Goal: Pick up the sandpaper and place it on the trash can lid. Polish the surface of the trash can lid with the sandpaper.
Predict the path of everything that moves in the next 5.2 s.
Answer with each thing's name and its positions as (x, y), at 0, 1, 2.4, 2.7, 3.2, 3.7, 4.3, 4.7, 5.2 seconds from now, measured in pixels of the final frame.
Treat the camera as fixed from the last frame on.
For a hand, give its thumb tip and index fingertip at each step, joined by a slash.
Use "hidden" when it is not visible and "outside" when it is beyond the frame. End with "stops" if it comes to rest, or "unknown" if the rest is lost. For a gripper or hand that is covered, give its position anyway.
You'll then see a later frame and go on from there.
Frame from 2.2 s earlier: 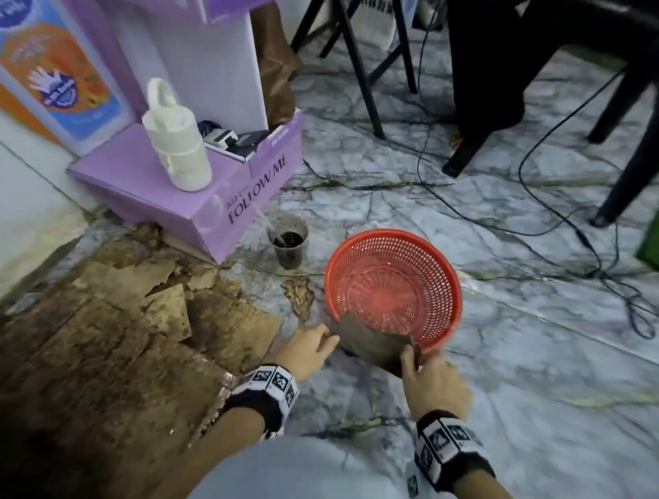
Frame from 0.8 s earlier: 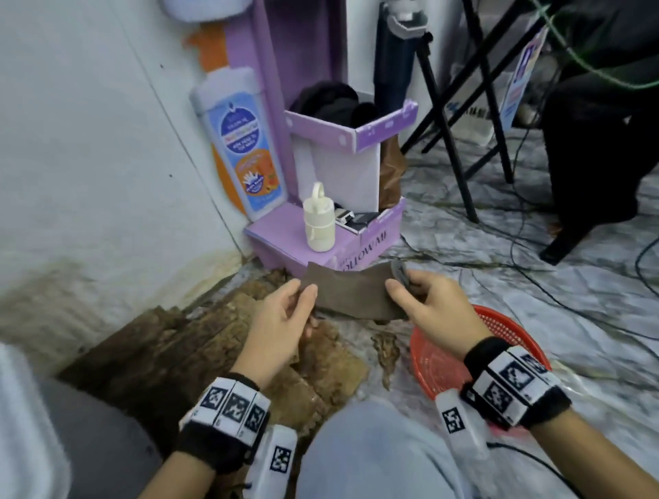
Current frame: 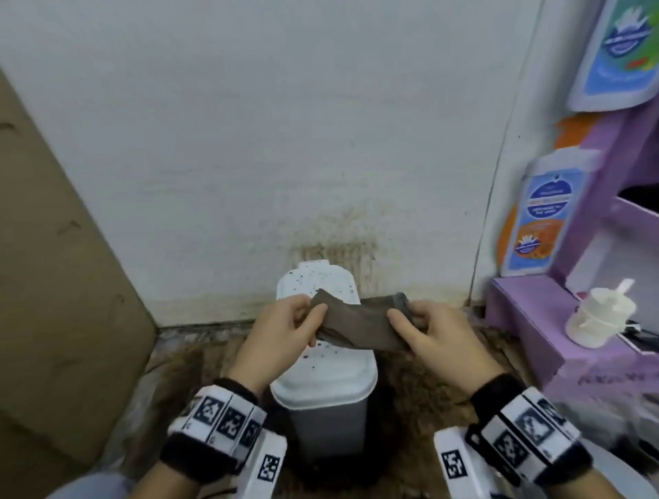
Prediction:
folded dark brown sandpaper: (360, 322) (329, 334) (327, 277) (337, 303) (335, 295) (326, 276) (342, 330) (334, 283) (341, 287)
left hand: (325, 304)/(313, 330) (294, 333)/(284, 309) (309, 378)/(277, 326) stops
right hand: (389, 309)/(395, 331) (310, 351)/(318, 313) (319, 279)/(326, 259) (326, 313)/(330, 286) (323, 300)/(330, 274) (320, 273)/(322, 253) (334, 341)/(331, 306) (326, 287)/(327, 265) (331, 291)/(334, 267)

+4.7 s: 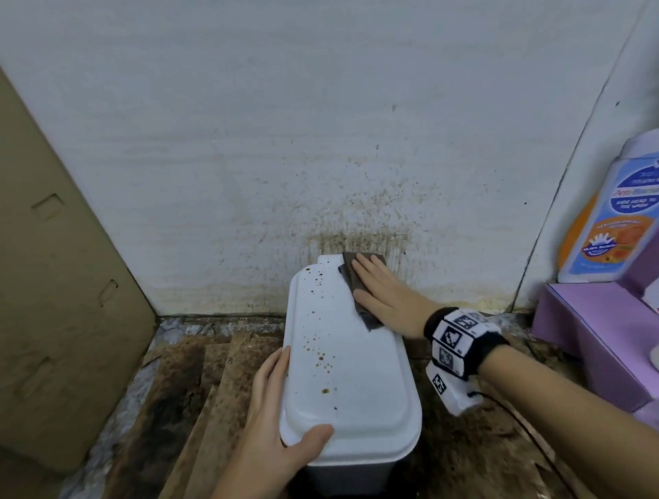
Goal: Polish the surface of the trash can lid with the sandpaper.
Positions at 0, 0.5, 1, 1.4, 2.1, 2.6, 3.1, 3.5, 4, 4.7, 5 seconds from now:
folded dark brown sandpaper: (364, 287) (373, 293) (387, 389) (376, 309) (384, 291) (400, 337) (407, 359) (388, 299) (413, 376) (389, 302) (397, 330)
right hand: (354, 292)/(356, 262) (360, 299)/(364, 266) (374, 411)/(379, 346) (361, 317)/(364, 280) (382, 281)/(379, 260) (399, 329)/(394, 294) (407, 349)/(398, 311) (388, 294)/(385, 270) (414, 371)/(406, 327) (387, 299)/(386, 274) (395, 323)/(393, 291)

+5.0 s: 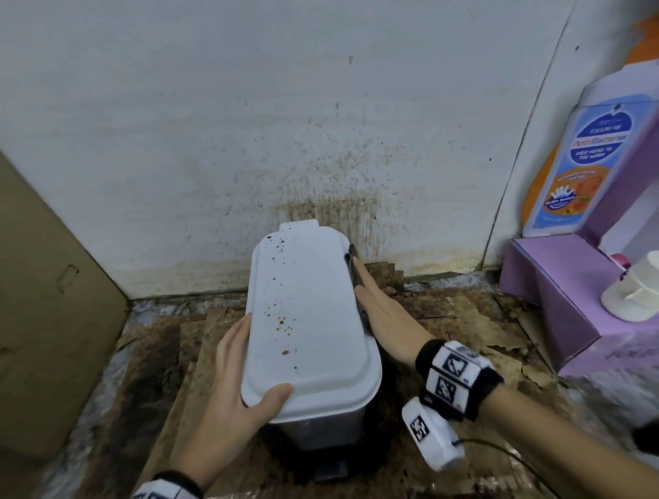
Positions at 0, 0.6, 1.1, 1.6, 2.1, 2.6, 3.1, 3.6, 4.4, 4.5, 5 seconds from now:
folded dark brown sandpaper: (358, 288) (358, 297) (359, 302) (344, 328) (331, 333) (318, 333) (265, 342) (266, 349) (278, 332) (280, 332) (282, 354)
left hand: (288, 387)/(258, 311) (288, 387)/(257, 311) (286, 383)/(254, 313) (286, 385)/(252, 314) (283, 389)/(246, 311) (276, 413)/(243, 315) (275, 421)/(222, 318) (257, 391)/(198, 302) (291, 320)/(250, 279) (292, 321)/(252, 278) (296, 347)/(266, 294)
right hand: (355, 281)/(354, 251) (356, 286)/(357, 256) (354, 289)/(355, 260) (331, 340)/(325, 297) (329, 334)/(318, 289) (301, 337)/(302, 289) (246, 353)/(254, 299) (302, 324)/(306, 280) (344, 331)/(352, 288) stops

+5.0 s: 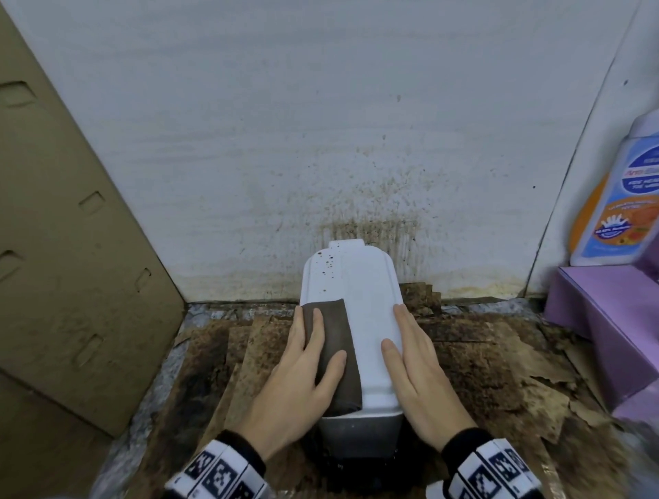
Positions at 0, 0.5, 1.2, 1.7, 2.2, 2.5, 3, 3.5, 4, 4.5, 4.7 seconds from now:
folded dark brown sandpaper: (332, 355) (328, 292) (328, 294) (327, 279) (338, 258) (328, 282) (326, 323) (329, 263) (328, 298) (334, 348) (357, 343)
left hand: (345, 350)/(319, 302) (339, 286)/(320, 256) (340, 290)/(321, 262) (340, 277)/(324, 247) (348, 252)/(341, 229) (341, 280)/(336, 251) (345, 319)/(336, 279) (341, 260)/(331, 236) (338, 298)/(327, 265) (349, 352)/(341, 316) (373, 351)/(360, 324)
right hand: (387, 341)/(395, 302) (388, 337)/(397, 298) (387, 338)/(393, 300) (384, 335)/(390, 296) (384, 337)/(387, 298) (384, 339)/(390, 297) (383, 339)/(392, 298) (383, 334)/(391, 296) (385, 337)/(391, 299) (399, 335)/(395, 302) (420, 316)/(399, 299)

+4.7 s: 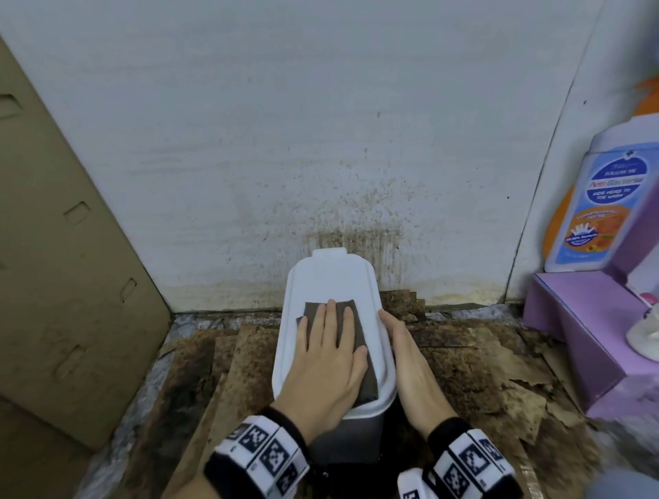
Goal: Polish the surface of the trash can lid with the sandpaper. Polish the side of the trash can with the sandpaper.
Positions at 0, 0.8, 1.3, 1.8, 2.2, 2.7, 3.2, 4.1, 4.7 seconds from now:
folded dark brown sandpaper: (338, 348) (356, 345) (374, 346) (319, 349) (285, 357) (341, 394) (284, 366) (321, 384) (287, 318)
gray trash can with white lid: (335, 356) (335, 356) (328, 357) (291, 357) (275, 360) (270, 362) (275, 362) (273, 363) (270, 360)
left hand: (352, 355)/(341, 329) (313, 344)/(309, 309) (297, 344)/(297, 311) (259, 341)/(278, 314) (255, 337)/(244, 304) (244, 343)/(231, 303) (247, 342)/(233, 303) (244, 343)/(232, 303) (241, 343)/(230, 302)
right hand: (395, 320)/(377, 304) (334, 350)/(346, 320) (379, 341)/(381, 318) (324, 346)/(328, 318) (287, 360)/(291, 332) (339, 399)/(344, 374) (284, 371)/(288, 338) (318, 385)/(324, 360) (279, 319)/(290, 297)

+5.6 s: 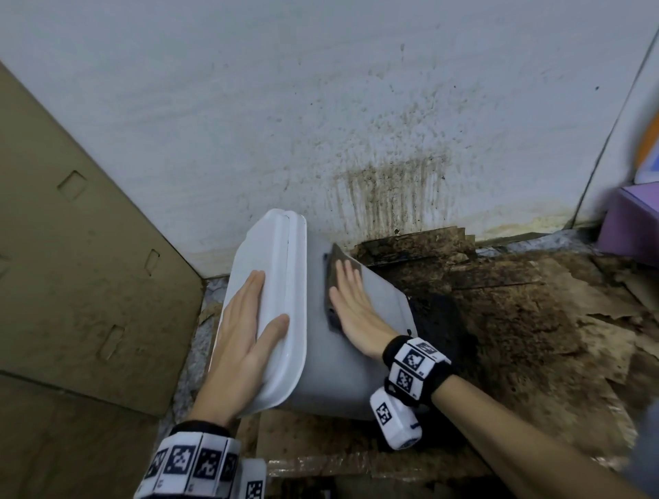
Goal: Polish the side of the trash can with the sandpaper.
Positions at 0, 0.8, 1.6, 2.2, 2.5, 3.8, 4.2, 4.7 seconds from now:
folded dark brown sandpaper: (340, 285) (388, 303) (397, 354) (328, 342) (366, 359) (333, 341) (335, 324) (354, 306)
left hand: (282, 318)/(261, 267) (277, 319)/(257, 269) (282, 316)/(263, 271) (282, 314)/(262, 269) (276, 317)/(259, 272) (285, 315)/(264, 270) (284, 315)/(263, 269) (317, 298)/(298, 254)
right hand: (335, 293)/(340, 264) (384, 307)/(388, 292) (394, 362)/(396, 334) (329, 350)/(323, 308) (376, 369)/(368, 333) (326, 352)/(332, 312) (338, 332)/(330, 314) (354, 285)/(348, 263)

